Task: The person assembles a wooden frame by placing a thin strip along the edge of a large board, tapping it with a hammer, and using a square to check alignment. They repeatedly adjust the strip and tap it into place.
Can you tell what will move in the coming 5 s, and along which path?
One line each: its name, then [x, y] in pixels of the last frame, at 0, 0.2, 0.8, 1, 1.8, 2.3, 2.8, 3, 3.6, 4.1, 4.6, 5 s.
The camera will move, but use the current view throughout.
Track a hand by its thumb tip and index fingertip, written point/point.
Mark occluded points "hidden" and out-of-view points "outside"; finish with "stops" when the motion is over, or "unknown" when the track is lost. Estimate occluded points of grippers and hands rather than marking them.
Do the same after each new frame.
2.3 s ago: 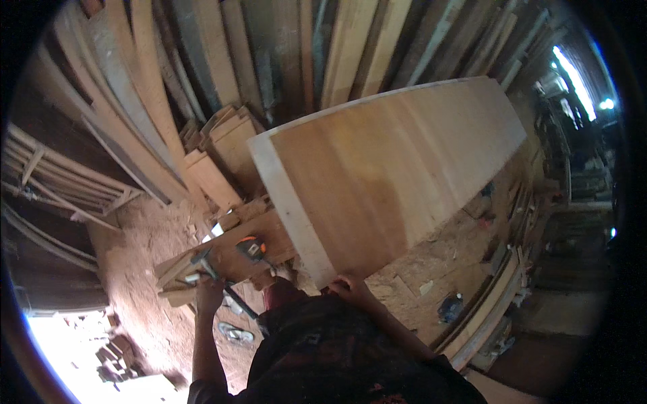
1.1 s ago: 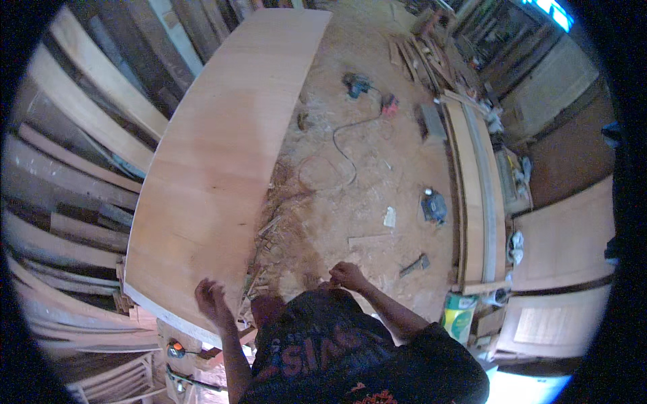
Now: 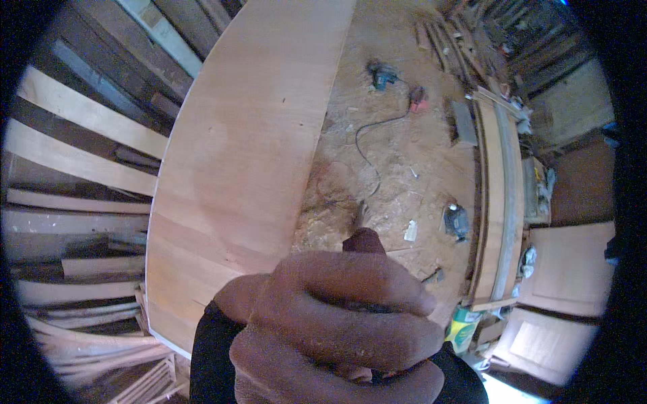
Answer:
large plywood sheet: [248, 141] [248, 141] [248, 141] [248, 141] [251, 150] [252, 163] [259, 155] [260, 158] [263, 153] [265, 164] [267, 162] [260, 143]
left hand: outside [533, 233]/[540, 200] [313, 93]/[301, 82] [314, 83]/[298, 70] [309, 125]/[305, 145] [316, 116]/[304, 119] [319, 106]/[307, 118] [318, 112]/[308, 121] [322, 101]/[313, 110] [324, 99]/[318, 117] [321, 103]/[317, 123] [330, 96]/[329, 108]
right hand: [386, 263]/[386, 267] [398, 236]/[397, 239] [419, 163]/[418, 169] [411, 171]/[413, 177] [335, 22]/[332, 25] [335, 25]/[332, 31] [339, 19]/[336, 25] [337, 27]/[335, 33] [334, 16]/[332, 21] [348, 18]/[337, 15] outside [338, 15]/[330, 5]

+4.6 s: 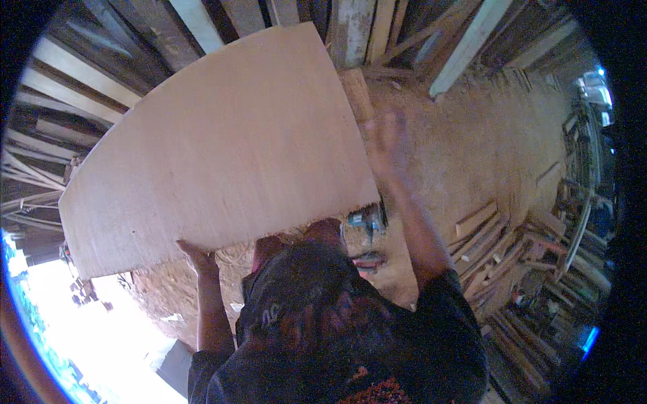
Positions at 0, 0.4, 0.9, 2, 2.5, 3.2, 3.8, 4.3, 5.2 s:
large plywood sheet: [212, 162] [208, 153] [99, 211] stops
left hand: [177, 241]/[188, 231] [192, 242]/[206, 233] [171, 363]/[170, 357] [77, 342]/[75, 337] [109, 296]/[110, 292] [111, 284]/[114, 282] [95, 266]/[97, 265] [97, 258]/[100, 257] [120, 303]/[122, 300]
right hand: [374, 127]/[387, 109] [332, 172]/[342, 148] [228, 270]/[224, 260] [121, 267]/[124, 264] [119, 239]/[132, 244] [125, 237]/[135, 239] [128, 237]/[136, 237] [158, 300]/[162, 302] [188, 336]/[188, 335]

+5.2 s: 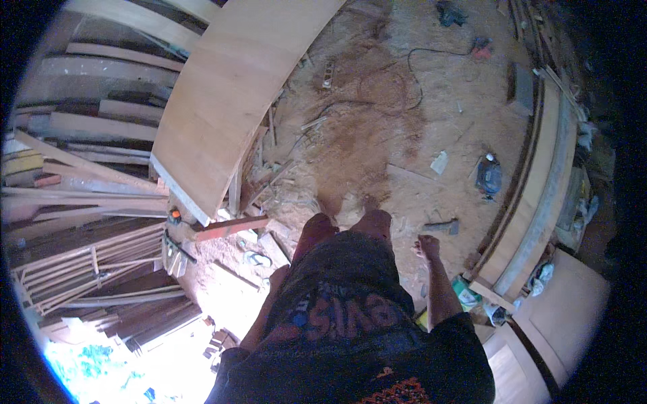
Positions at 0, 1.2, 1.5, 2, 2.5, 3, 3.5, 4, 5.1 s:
large plywood sheet: [238, 76] [238, 76] [238, 76] [238, 76] [238, 76] [231, 70] [237, 64] [240, 71] [274, 27]
left hand: [290, 269]/[290, 266] [291, 287]/[296, 284] [291, 286]/[295, 283] [284, 282]/[288, 278] [271, 259]/[275, 257] [249, 259]/[255, 259] [257, 258]/[264, 255] [253, 258]/[260, 254] [252, 239]/[253, 241]
right hand: [416, 234]/[415, 238] [356, 228]/[359, 226] [334, 220]/[342, 221] [278, 202]/[286, 202] [209, 191]/[218, 194] [214, 169]/[227, 184] [219, 168]/[230, 174] [222, 173]/[233, 178] [350, 239]/[356, 237]

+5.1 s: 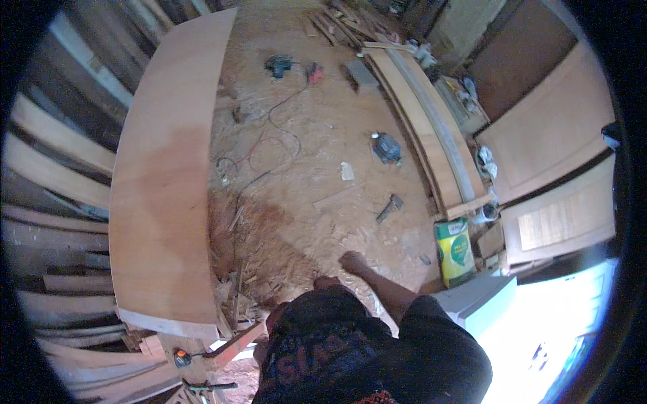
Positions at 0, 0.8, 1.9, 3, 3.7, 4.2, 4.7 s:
large plywood sheet: [167, 162] [167, 162] [167, 162] [167, 162] [189, 39] [141, 192] [141, 192]
left hand: [265, 337]/[267, 339] [209, 274]/[179, 254] [215, 213]/[190, 210] [220, 148]/[187, 161] [249, 57]/[238, 73] [275, 55]/[278, 70] [290, 55]/[294, 67]
right hand: [338, 268]/[340, 263] [344, 279]/[346, 281] [339, 159]/[343, 165] [297, 56]/[297, 61] [205, 31]/[205, 39] [199, 30]/[199, 42] [183, 23]/[180, 29]

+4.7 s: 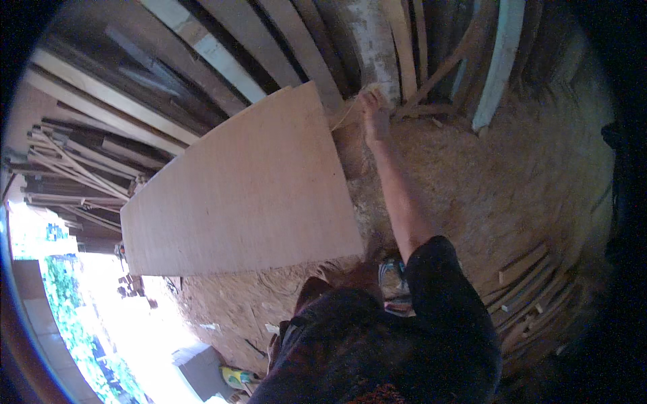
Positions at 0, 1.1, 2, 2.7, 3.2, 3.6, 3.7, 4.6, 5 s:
left hand: [288, 332]/[285, 329] [319, 352]/[322, 349] [302, 354]/[302, 351] [253, 337]/[260, 337] [197, 338]/[202, 337] [196, 315]/[200, 320] [197, 316]/[199, 319] [192, 325]/[192, 326] [192, 324]/[193, 324]
right hand: [363, 102]/[359, 99] [326, 274]/[333, 273] [257, 288]/[263, 286] [220, 280]/[225, 279] [181, 291]/[185, 291] [187, 284]/[190, 284] [188, 283]/[191, 283] [208, 269]/[209, 269] [208, 267]/[206, 267]

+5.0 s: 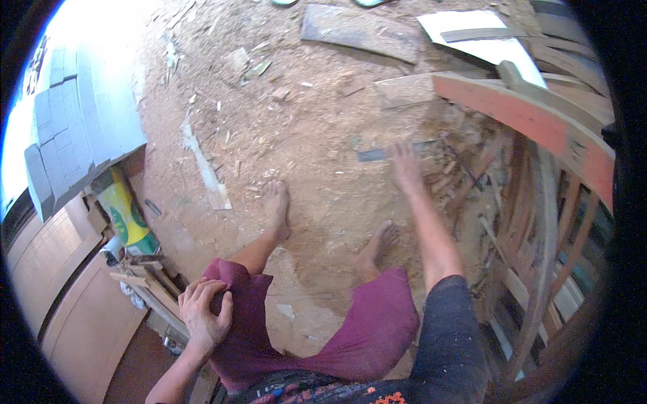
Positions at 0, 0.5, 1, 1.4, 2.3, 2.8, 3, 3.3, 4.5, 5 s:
metal try square: [417, 148] [443, 160] [380, 346] outside [461, 388] outside [506, 392] outside [473, 393] outside
left hand: [226, 295]/[221, 288] [247, 295]/[241, 290] [298, 353]/[307, 319] outside [346, 376]/[337, 350] [406, 381]/[406, 343] [390, 316]/[375, 253] [359, 277]/[361, 204] [470, 276]/[452, 249] [402, 347]/[394, 322]
right hand: [394, 164]/[393, 148] [439, 160]/[447, 157] [361, 358]/[392, 329] outside outside/[416, 402] outside outside outside outside outside/[410, 403]

